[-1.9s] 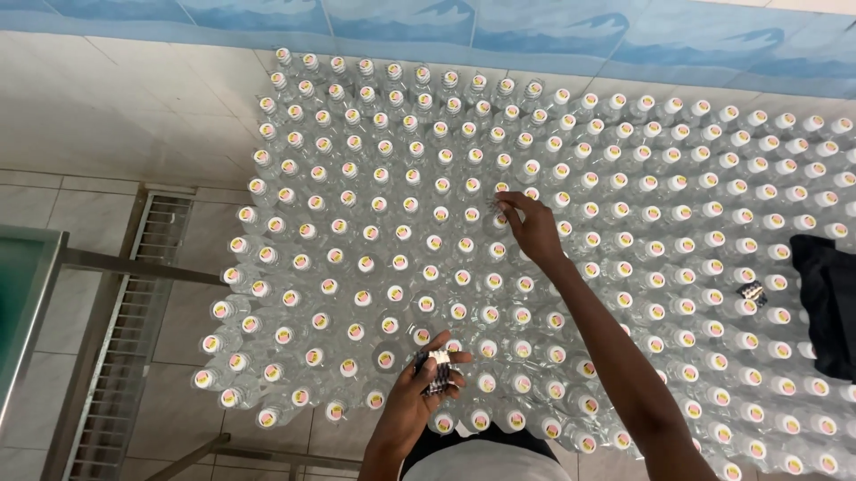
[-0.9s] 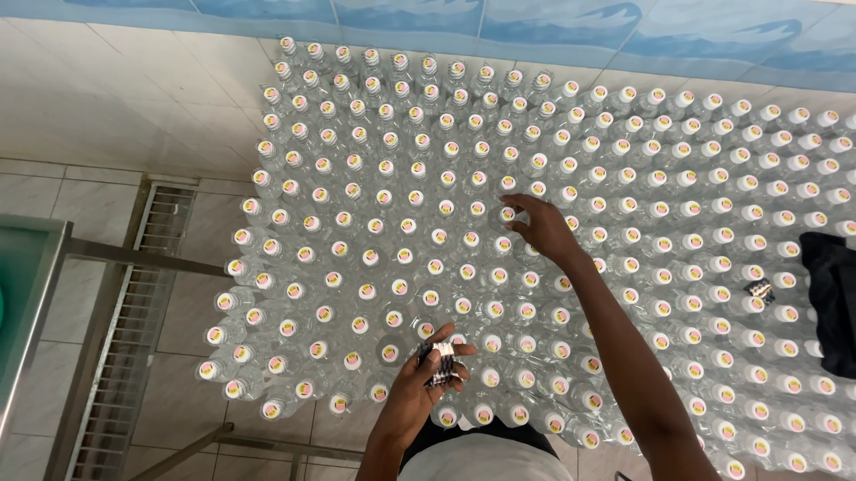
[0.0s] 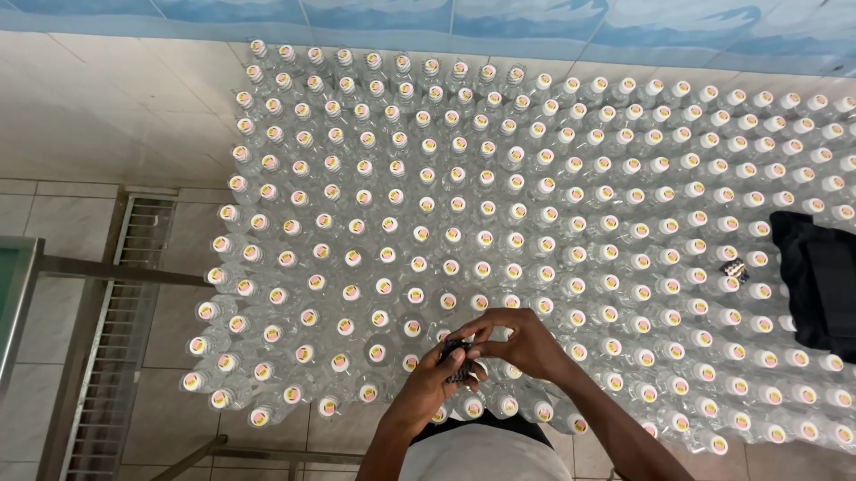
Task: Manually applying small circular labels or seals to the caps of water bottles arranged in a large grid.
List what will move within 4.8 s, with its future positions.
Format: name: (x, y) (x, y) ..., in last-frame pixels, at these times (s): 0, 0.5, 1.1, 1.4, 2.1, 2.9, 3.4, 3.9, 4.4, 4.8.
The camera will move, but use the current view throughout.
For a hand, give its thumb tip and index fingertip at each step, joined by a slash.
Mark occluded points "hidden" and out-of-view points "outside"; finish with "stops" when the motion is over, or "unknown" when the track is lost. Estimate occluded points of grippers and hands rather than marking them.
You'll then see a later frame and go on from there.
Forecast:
bunch of clear black-printed cap seals: (459, 361) (442, 363) (441, 364) (436, 364) (439, 361) (458, 370) (444, 367) (443, 367) (444, 366) (455, 371)
left hand: (462, 351)/(474, 335) (438, 350)/(452, 324) (438, 352)/(452, 327) (433, 351)/(447, 326) (436, 349)/(450, 324) (464, 361)/(482, 339) (444, 356)/(458, 334) (443, 356)/(458, 335) (441, 353)/(456, 331) (459, 360)/(475, 337)
right hand: (466, 353)/(459, 336) (485, 229)/(481, 214) (483, 250)/(489, 238) (488, 249)/(487, 225) (490, 276)/(492, 273) (479, 354)/(470, 342) (481, 265)/(477, 250) (487, 284)/(485, 271) (485, 289)/(487, 258) (465, 368)/(465, 347)

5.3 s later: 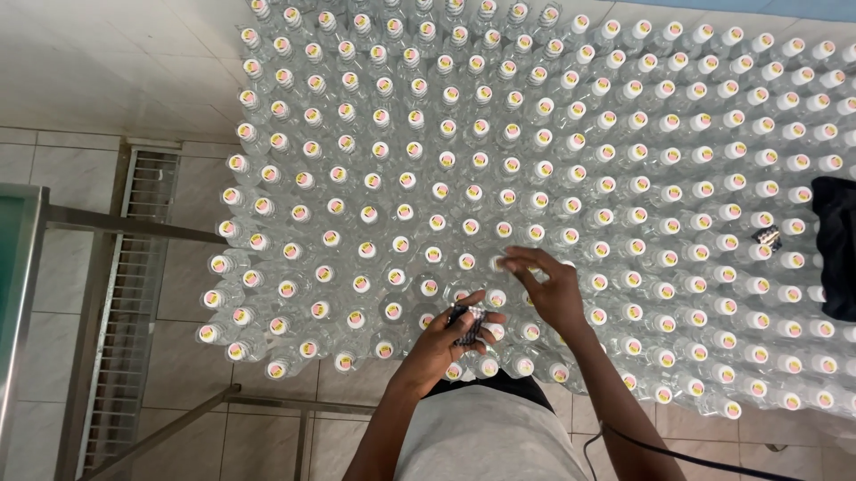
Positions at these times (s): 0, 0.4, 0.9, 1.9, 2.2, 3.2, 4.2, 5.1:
bunch of clear black-printed cap seals: (468, 326) (452, 325) (449, 330) (475, 352) (461, 344) (447, 341) (478, 371) (447, 409)
clear plastic cap seal: hidden hidden hidden (512, 330) (503, 296) (496, 300) hidden hidden
left hand: (469, 315)/(482, 292) (452, 316)/(465, 291) (448, 321)/(462, 296) (482, 346)/(496, 322) (466, 338)/(477, 310) (451, 336)/(462, 308) (486, 368)/(496, 335) (444, 404)/(443, 366)
right hand: (507, 268)/(505, 251) (505, 268)/(500, 258) (497, 276)/(499, 250) (513, 331)/(510, 314) (514, 290)/(512, 275) (497, 308)/(501, 299) (487, 384)/(490, 354) (507, 339)/(500, 330)

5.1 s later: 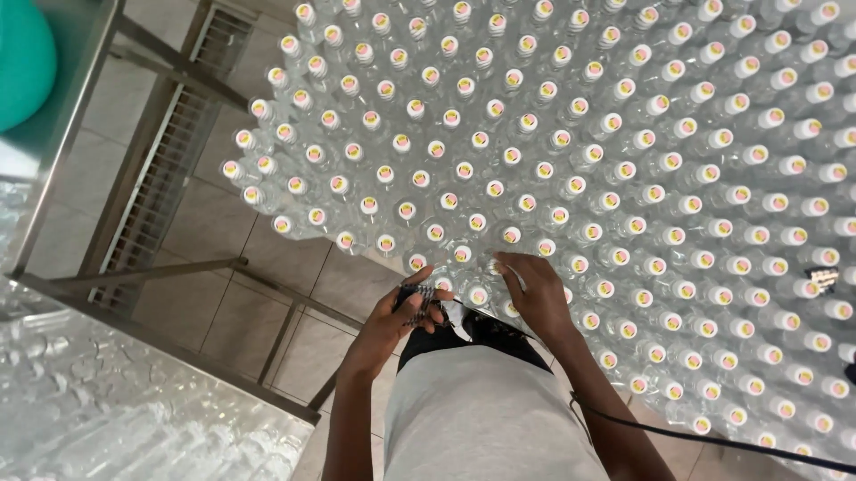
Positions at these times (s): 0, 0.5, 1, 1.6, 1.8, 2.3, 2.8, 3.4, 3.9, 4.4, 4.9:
bunch of clear black-printed cap seals: (419, 303) (446, 350) (463, 367) (455, 373) (439, 371) (419, 358) (411, 354) (418, 353) (443, 362) (472, 371) (469, 352)
clear plastic cap seal: hidden hidden hidden hidden (451, 357) (461, 308) (461, 312) (463, 308) (460, 309) hidden hidden
left hand: (418, 295)/(430, 267) (442, 345)/(450, 312) (461, 360)/(468, 328) (461, 370)/(477, 342) (445, 365)/(464, 338) (418, 358)/(437, 331) (411, 353)/(431, 325) (416, 352)/(436, 325) (444, 362)/(464, 341) (477, 373)/(496, 351) (473, 353)/(490, 325)
right hand: (501, 268)/(497, 257) (501, 280)/(498, 251) (505, 293)/(501, 267) (460, 380)/(459, 353) (458, 360)/(459, 337) (467, 302)/(462, 292) (466, 310)/(467, 302) (464, 314)/(469, 292) (457, 375)/(469, 340) (484, 374)/(490, 352) (513, 316)/(518, 299)

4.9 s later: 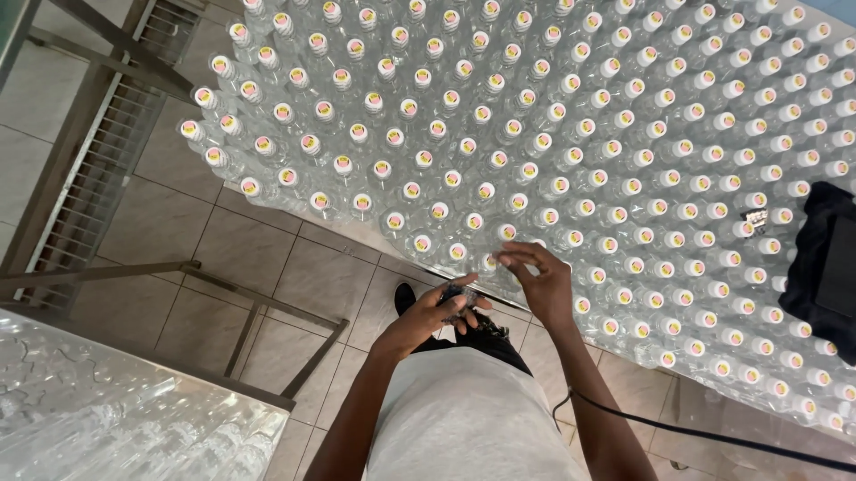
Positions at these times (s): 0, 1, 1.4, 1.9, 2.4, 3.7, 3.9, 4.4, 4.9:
bunch of clear black-printed cap seals: (457, 301) (442, 288) (448, 303) (471, 316) (452, 305) (463, 308) (470, 315) (466, 283) (476, 260)
left hand: (463, 298)/(476, 275) (447, 282)/(442, 246) (453, 301)/(460, 268) (476, 313)/(493, 287) (455, 298)/(468, 270) (472, 306)/(491, 284) (478, 310)/(498, 290) (468, 278)/(483, 255) (478, 251)/(488, 230)
right hand: (499, 261)/(502, 244) (486, 274)/(488, 249) (488, 283)/(493, 255) (488, 313)/(486, 292) (506, 227)/(502, 215) (473, 314)/(473, 289) (490, 308)/(489, 289) (524, 189)/(518, 174) (523, 209)/(527, 190)

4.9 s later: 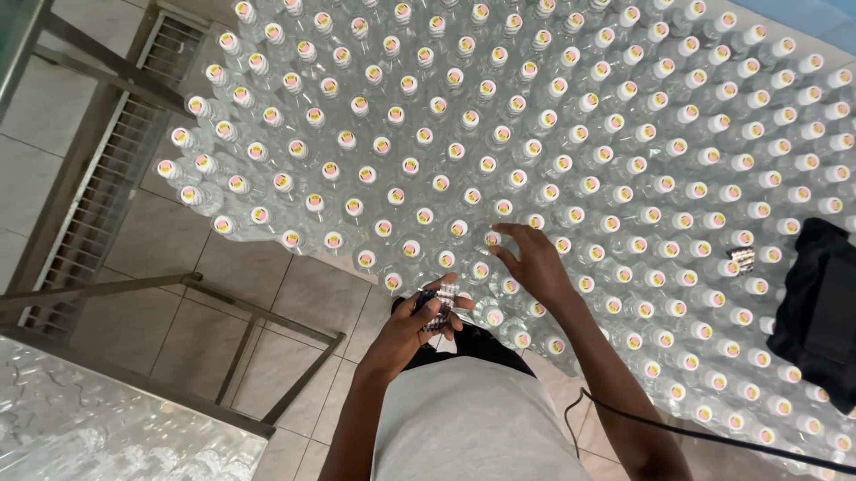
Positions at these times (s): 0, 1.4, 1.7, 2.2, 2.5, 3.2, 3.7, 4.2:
bunch of clear black-printed cap seals: (436, 307) (495, 290) (486, 292) (448, 283) (423, 279) (430, 264) (473, 253) (486, 251)
clear plastic cap seal: (494, 238) (515, 202) (516, 203) (518, 196) (510, 194) (504, 203) (506, 203) hidden
left hand: (435, 300)/(451, 275) (496, 281)/(500, 256) (488, 282)/(494, 257) (448, 274)/(462, 249) (421, 266)/(441, 242) (431, 253)/(452, 232) (473, 238)/(489, 223) (488, 238)/(501, 222)
right hand: (491, 250)/(496, 231) (522, 199)/(513, 189) (521, 204)/(517, 193) (523, 202)/(517, 191) (518, 197)/(513, 185) (501, 214)/(503, 189) (507, 216)/(500, 188) (523, 232)/(522, 207)

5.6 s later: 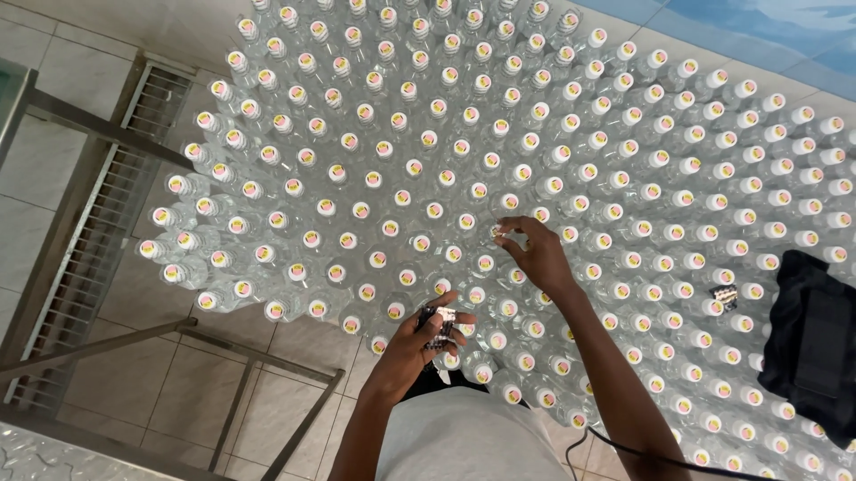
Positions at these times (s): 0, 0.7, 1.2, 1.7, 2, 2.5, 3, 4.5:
bunch of clear black-printed cap seals: (437, 326) (449, 322) (456, 320) (475, 319) (474, 319) (450, 312) (452, 309) (474, 307)
clear plastic cap seal: hidden hidden hidden hidden (492, 298) (509, 181) (511, 199) (513, 199)
left hand: (436, 315)/(451, 291) (450, 309)/(466, 289) (455, 310)/(471, 285) (482, 310)/(494, 286) (482, 308)/(494, 286) (450, 297)/(464, 278) (451, 295)/(464, 275) (476, 300)/(489, 275)
right hand: (496, 241)/(500, 230) (497, 244)/(499, 216) (494, 244)/(494, 217) (488, 317)/(483, 289) (492, 312)/(485, 283) (514, 184)/(510, 167) (509, 208)/(513, 200) (508, 212)/(504, 184)

